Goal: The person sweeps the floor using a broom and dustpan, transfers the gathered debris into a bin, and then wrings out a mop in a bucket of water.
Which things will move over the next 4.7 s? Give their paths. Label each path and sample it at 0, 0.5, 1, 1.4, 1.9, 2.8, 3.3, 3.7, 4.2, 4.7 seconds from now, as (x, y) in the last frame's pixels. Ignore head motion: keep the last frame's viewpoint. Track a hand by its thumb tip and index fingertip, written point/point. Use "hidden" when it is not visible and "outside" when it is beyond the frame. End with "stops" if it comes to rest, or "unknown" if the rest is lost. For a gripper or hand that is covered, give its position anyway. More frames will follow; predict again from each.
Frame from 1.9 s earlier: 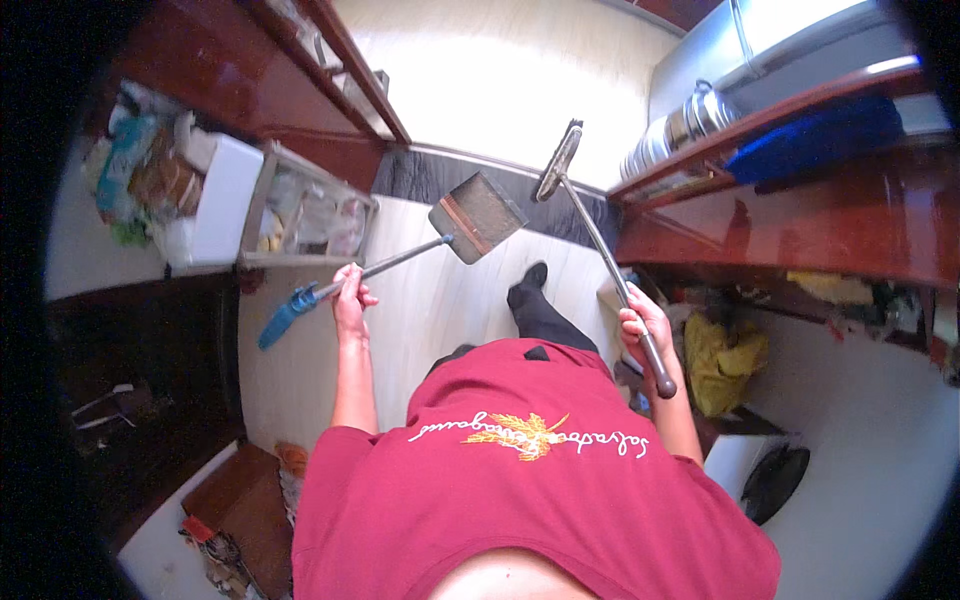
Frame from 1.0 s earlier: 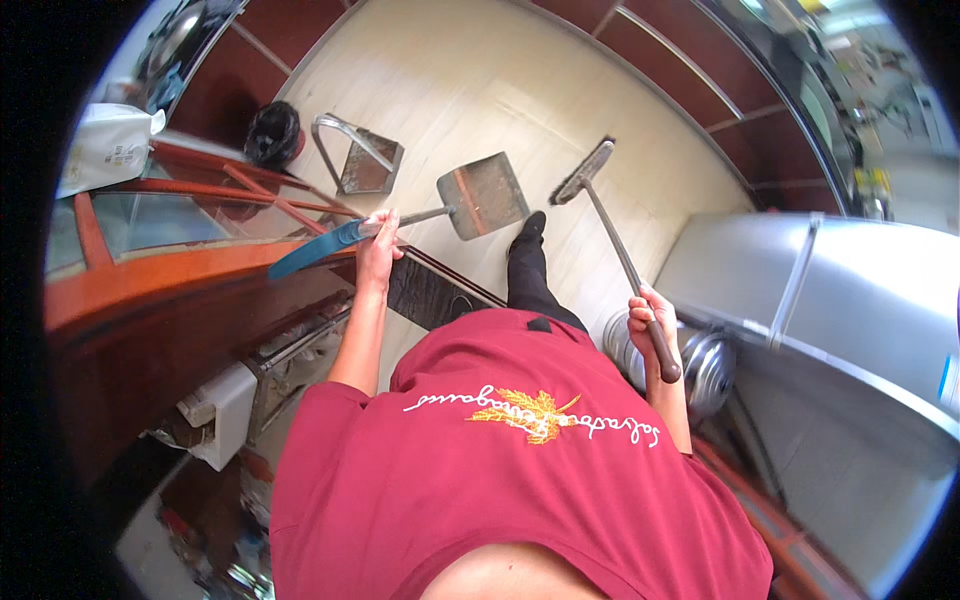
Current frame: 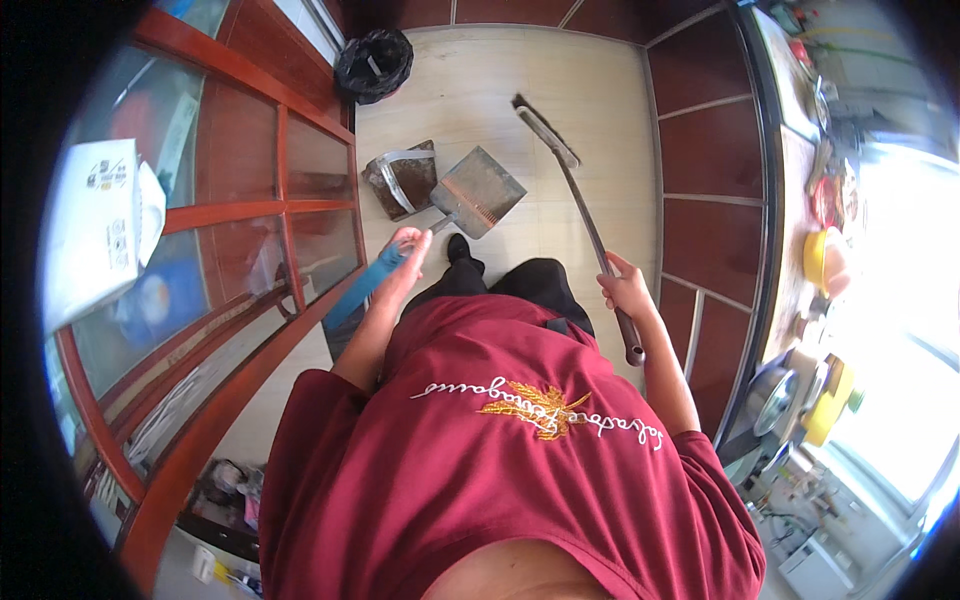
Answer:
long-handled broom: (585, 217) (574, 127) (542, 84) (542, 92) (481, 65) (446, 87) (504, 47) (450, 80) (517, 31) (545, 41)
dustpan with blue-grip long handle: (470, 199) (483, 154) (500, 119) (480, 109) (470, 114) (465, 102) (464, 112) (470, 102) (466, 89) (464, 82)
left hand: (428, 234)/(422, 242) (480, 212)/(474, 221) (509, 181)/(505, 189) (501, 168)/(496, 174) (506, 151)/(500, 158) (518, 127)/(512, 135) (526, 135)/(519, 143) (521, 128)/(515, 137) (506, 109)/(501, 120) (500, 99)/(493, 105)
right hand: (602, 277)/(606, 255) (634, 161)/(617, 146) (578, 110)/(566, 100) (594, 118)/(584, 108) (537, 70)/(523, 64) (498, 90)/(478, 88) (575, 42)/(553, 37) (515, 78)/(493, 75) (583, 32)/(564, 26) (605, 53)/(591, 46)

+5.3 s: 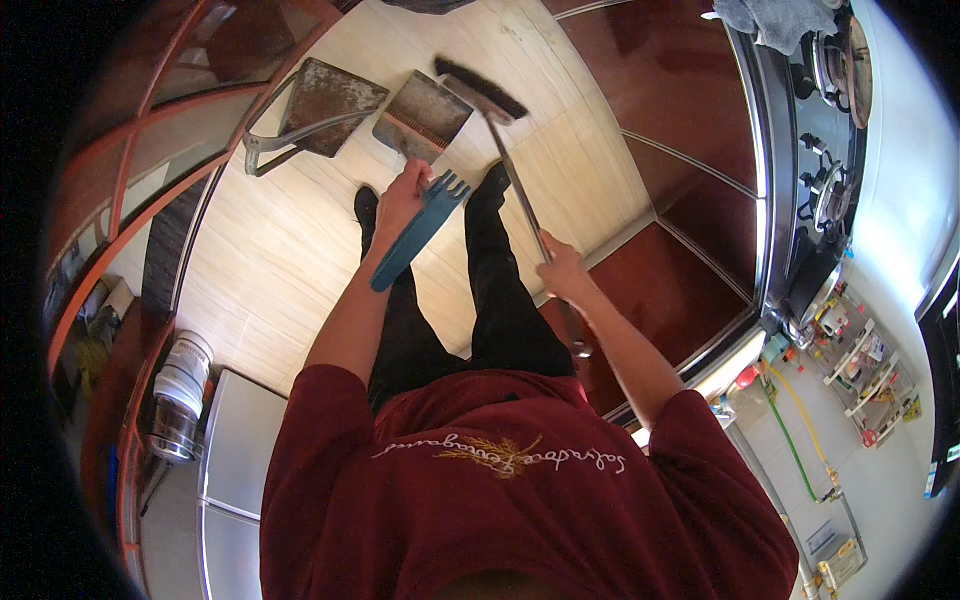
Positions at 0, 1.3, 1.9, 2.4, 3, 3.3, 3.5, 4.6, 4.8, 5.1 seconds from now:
long-handled broom: (519, 187) (567, 140) (533, 170) (522, 156) (522, 173) (523, 222) (568, 210) (518, 228) (573, 232) (601, 232)
dustpan with blue-grip long handle: (417, 126) (404, 141) (398, 157) (394, 167) (387, 173) (390, 175) (396, 172) (403, 179) (420, 181) (438, 166)
left hand: (440, 182)/(425, 177) (428, 197)/(414, 200) (431, 208)/(423, 217) (431, 212)/(421, 222) (427, 236)/(415, 242) (426, 243)/(415, 251) (417, 261)/(408, 270) (404, 255)/(394, 259) (415, 269)/(401, 276) (427, 254)/(422, 249)
right hand: (544, 265)/(546, 231) (602, 223)/(600, 188) (619, 256)/(598, 218) (604, 224)/(579, 190) (563, 251)/(555, 213) (599, 317)/(590, 276) (611, 308)/(607, 270) (567, 331)/(564, 291) (603, 321)/(604, 286) (602, 278)/(604, 272)

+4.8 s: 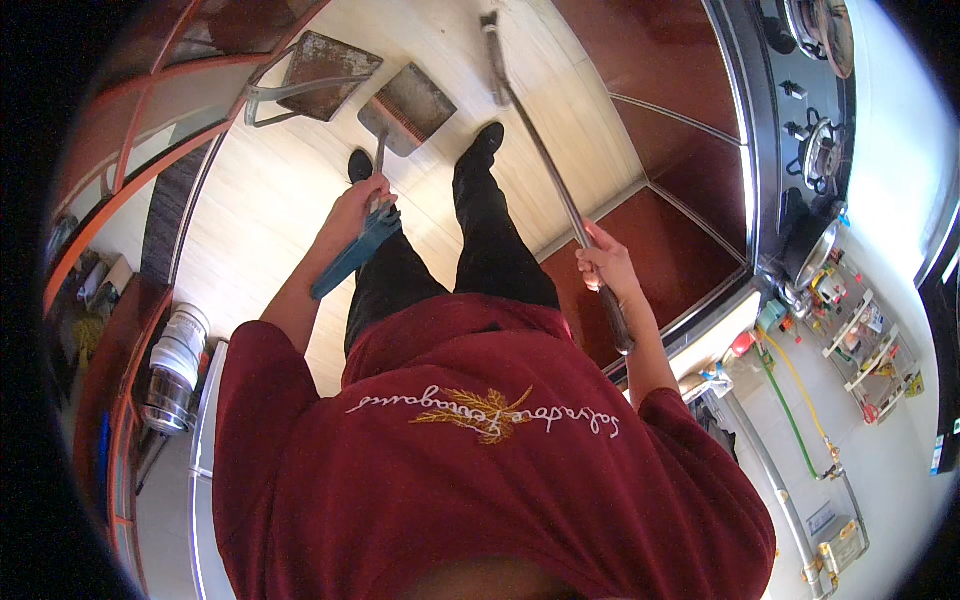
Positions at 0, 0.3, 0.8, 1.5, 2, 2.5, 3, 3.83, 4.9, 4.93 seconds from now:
long-handled broom: (550, 168) (582, 175) (518, 177) (607, 90) (573, 31) (561, 16) (558, 10) (527, 20) (532, 8) (532, 9)
dustpan with blue-grip long handle: (402, 115) (421, 106) (429, 100) (469, 24) outside outside outside outside outside outside
left hand: (394, 197)/(381, 203) (408, 187)/(404, 182) (421, 165)/(409, 163) (399, 106)/(389, 120) (215, 26)/(237, 31) (299, 114)/(310, 105) (356, 115)/(365, 97) (338, 123)/(367, 99) (329, 106)/(354, 87) (328, 104)/(354, 85)
right hand: (582, 254)/(584, 223) (584, 220)/(586, 215) (558, 250)/(554, 221) (638, 114)/(651, 125) (619, 54)/(634, 62) (613, 27)/(624, 31) (614, 23)/(620, 27) (586, 31)/(591, 35) (594, 28)/(599, 30) (594, 30)/(599, 31)

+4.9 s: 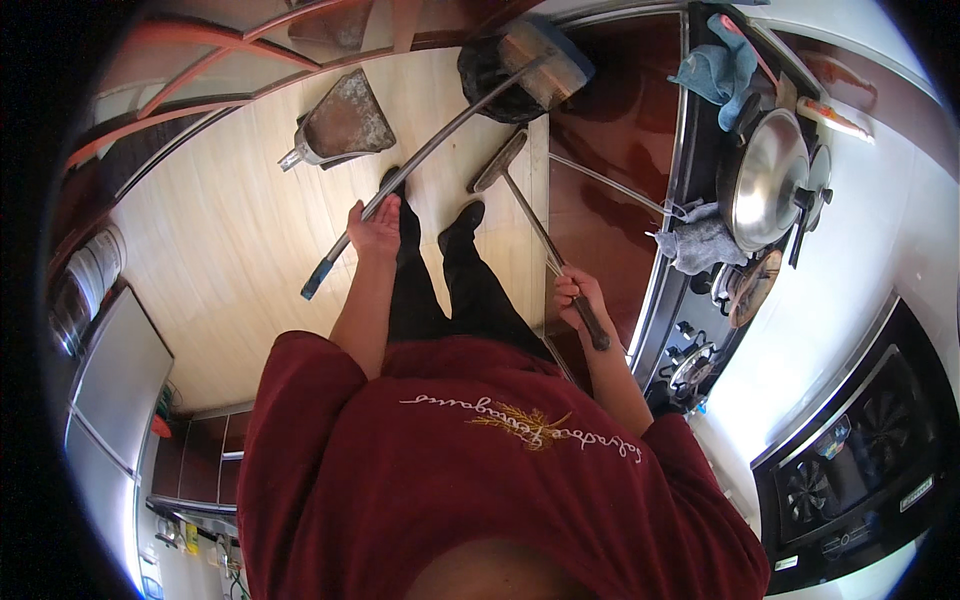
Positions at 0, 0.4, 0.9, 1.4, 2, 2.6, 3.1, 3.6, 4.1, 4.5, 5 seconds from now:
long-handled broom: (538, 229) (544, 236) (563, 208) (537, 229) (555, 211) (548, 233) (546, 227) (501, 218) (523, 221) (526, 233) (535, 239)
dustpan with blue-grip long handle: (543, 64) (560, 84) (559, 84) (508, 89) (442, 103) (410, 118) (417, 103) (413, 109) (398, 114) (389, 106) (388, 106)
bin with black liner: (498, 82) (498, 82) (498, 82) (432, 83) (481, 57) (561, 107) (561, 107) (492, 127) (460, 93) stops
left hand: (356, 207)/(381, 201) (338, 228)/(361, 227) (290, 230)/(322, 216) (290, 211)/(313, 194) (316, 190)/(319, 171) (349, 171)/(348, 152) (298, 196)/(308, 163) (311, 179)/(318, 150) (323, 153)/(325, 140) (288, 133)/(288, 116) (319, 107)/(293, 106)
right hand: (568, 270)/(571, 273) (570, 273)/(573, 275) (568, 246)/(568, 232) (557, 277)/(557, 256) (567, 257)/(568, 240) (562, 280)/(561, 265) (556, 272)/(554, 256) (515, 258)/(513, 251) (537, 262)/(534, 244) (542, 275)/(533, 262) (550, 284)/(545, 272)

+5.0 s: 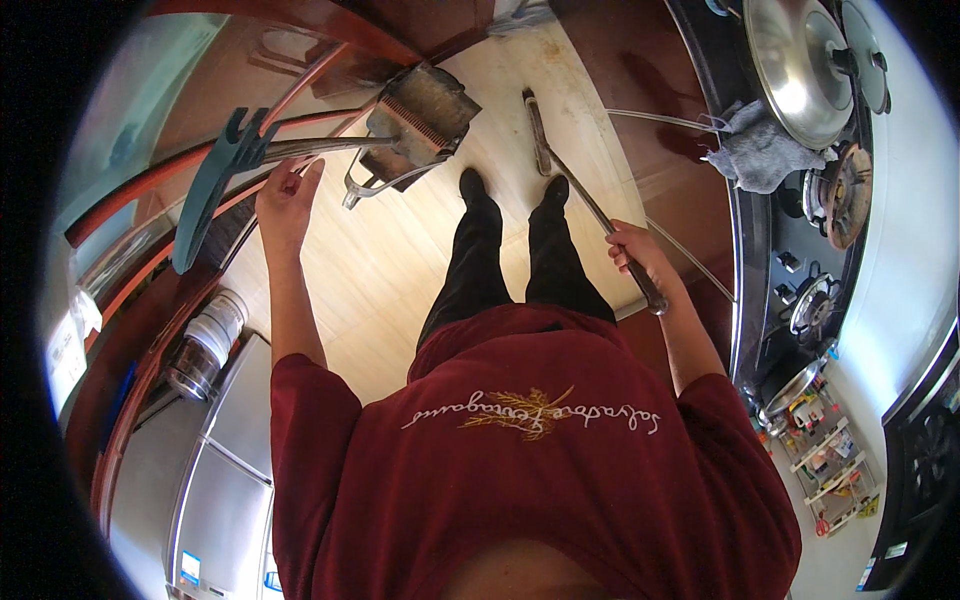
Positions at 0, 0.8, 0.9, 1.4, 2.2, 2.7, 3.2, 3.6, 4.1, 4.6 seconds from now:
long-handled broom: (585, 196) (590, 200) (591, 198) (608, 159) (637, 156) (638, 164) (618, 136) (561, 76) (578, 124) (561, 121)
mop with gray head: (519, 15) (519, 15) (519, 15) outside (557, 93) (541, 124) (515, 211) (485, 230) (479, 230) (478, 223)
left hand: (318, 163)/(304, 169) (493, 44)/(489, 45) outside outside (569, 174)/(575, 144) (538, 245)/(522, 193) (512, 338)/(491, 300) (482, 358)/(462, 324) (476, 330)/(459, 300) (478, 330)/(460, 296)
right hand: (611, 237)/(609, 226) (612, 242)/(608, 234) (608, 240)/(606, 229) (629, 215)/(624, 200) (662, 195)/(661, 193) (658, 187)/(665, 195) (643, 166)/(650, 172) (594, 107)/(595, 112) (612, 171)/(610, 171) (583, 160)/(580, 155)

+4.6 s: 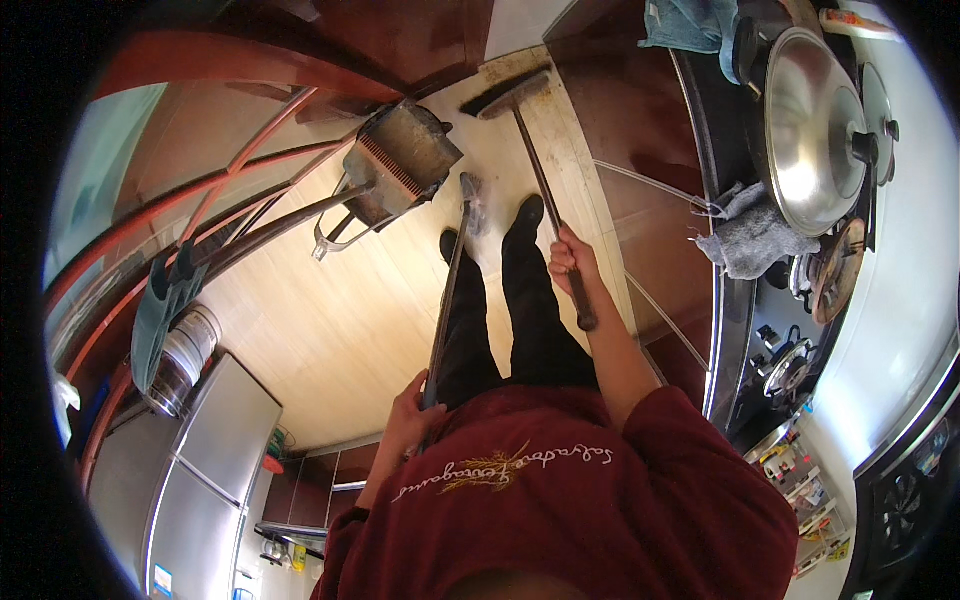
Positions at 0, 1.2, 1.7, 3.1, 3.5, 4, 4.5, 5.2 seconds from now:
long-handled broom: (543, 187) (546, 194) (542, 192) (546, 237) (536, 177) (545, 267) (521, 212) (529, 205)
mop with gray head: (449, 292) (446, 293) (450, 293) (444, 311) (439, 315) (435, 325) (446, 331) (470, 323)
left hand: (442, 411)/(426, 373) (440, 406)/(427, 366) (437, 385)/(429, 358) (431, 380)/(424, 355) (416, 385)/(418, 368) (416, 390)/(417, 371) (422, 403)/(430, 400) (445, 399)/(448, 392)
right hand: (563, 232)/(560, 226) (569, 245)/(562, 237) (563, 241)/(558, 234) (564, 294)/(558, 282) (556, 212)/(551, 219) (563, 320)/(556, 305) (543, 253)/(537, 244) (546, 240)/(540, 232)

